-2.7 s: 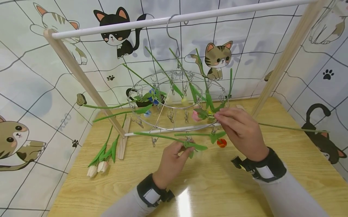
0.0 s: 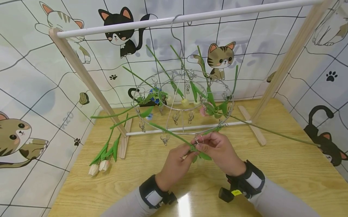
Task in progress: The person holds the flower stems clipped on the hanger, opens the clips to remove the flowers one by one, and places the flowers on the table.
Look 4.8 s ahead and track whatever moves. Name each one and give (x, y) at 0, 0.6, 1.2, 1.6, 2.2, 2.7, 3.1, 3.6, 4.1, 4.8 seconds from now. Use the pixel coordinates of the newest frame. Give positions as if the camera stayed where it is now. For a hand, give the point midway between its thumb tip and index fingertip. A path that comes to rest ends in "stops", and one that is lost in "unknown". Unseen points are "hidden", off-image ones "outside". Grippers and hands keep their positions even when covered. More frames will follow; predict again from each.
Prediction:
white tulip: (185, 142) (185, 141) (185, 143) (176, 146) (137, 143) (84, 131) (82, 121) (115, 136) (120, 138) (121, 143)
left hand: (201, 153) (202, 154) (200, 154) (193, 153) (160, 144) (107, 133) (97, 128) (116, 134) (122, 140) (123, 143)

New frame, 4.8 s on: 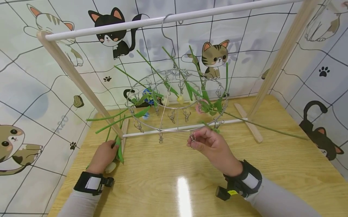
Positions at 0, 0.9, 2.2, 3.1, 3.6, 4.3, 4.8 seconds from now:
left hand: (119, 145) (164, 148) (170, 128) (156, 125) (149, 121) (141, 123) (145, 126)
right hand: (194, 142) (195, 141) (198, 146) (234, 107) (219, 113) (217, 117) (216, 119)

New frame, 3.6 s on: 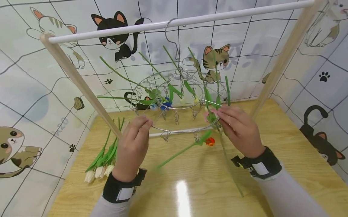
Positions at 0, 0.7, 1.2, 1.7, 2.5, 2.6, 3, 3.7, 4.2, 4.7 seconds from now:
orange tulip: (194, 145) (194, 145) (194, 145) (194, 145) (184, 146) stops
left hand: (151, 124) (143, 126) (146, 129) (195, 145) (199, 153) (199, 152) (199, 152) (199, 153) (202, 155) (202, 158)
right hand: (221, 117) (219, 121) (219, 122) (217, 123) (218, 122) (218, 121) (221, 119) (217, 135) (200, 146) (200, 147)

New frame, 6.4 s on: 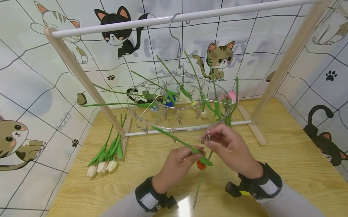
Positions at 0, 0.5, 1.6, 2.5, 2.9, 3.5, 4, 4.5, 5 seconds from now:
orange tulip: (188, 145) (184, 151) (129, 140) (129, 137) (126, 137) (126, 137) (125, 137) stops
left hand: (205, 156) (203, 160) (146, 147) (131, 138) (126, 139) (126, 142) (126, 139) (141, 132) (185, 137)

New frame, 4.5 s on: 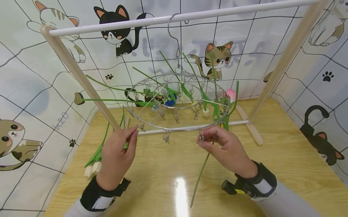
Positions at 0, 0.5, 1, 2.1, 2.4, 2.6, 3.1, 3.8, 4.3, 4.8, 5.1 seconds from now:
long-stemmed pink rose: (208, 157) (208, 157) (208, 157) (208, 157) (208, 157) (208, 157) (208, 157) (208, 157) (208, 157) (208, 157) (165, 153)
left hand: (139, 131) (184, 136) (186, 130) (166, 127) (161, 126) (158, 125) (154, 124) (146, 130) (170, 143) (203, 142) (202, 141)
right hand: (202, 141) (200, 142) (200, 143) (234, 115) (232, 110) (227, 110) (225, 115) (225, 116) (223, 117) stops

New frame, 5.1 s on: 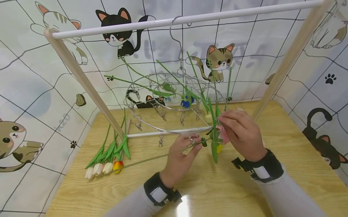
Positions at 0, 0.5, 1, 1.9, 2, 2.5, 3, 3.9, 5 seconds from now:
long-stemmed pink rose: (166, 156) (161, 155) (155, 135) (164, 137) (163, 137) (173, 135) (175, 134) (175, 137) (131, 140)
left hand: (203, 144) (191, 141) (188, 143) (192, 148) (192, 148) (199, 154) (202, 155) (203, 157) (167, 153)
right hand: (223, 121) (222, 121) (222, 120) (192, 154) (192, 150) (195, 144) (198, 145) (202, 145) (204, 139)

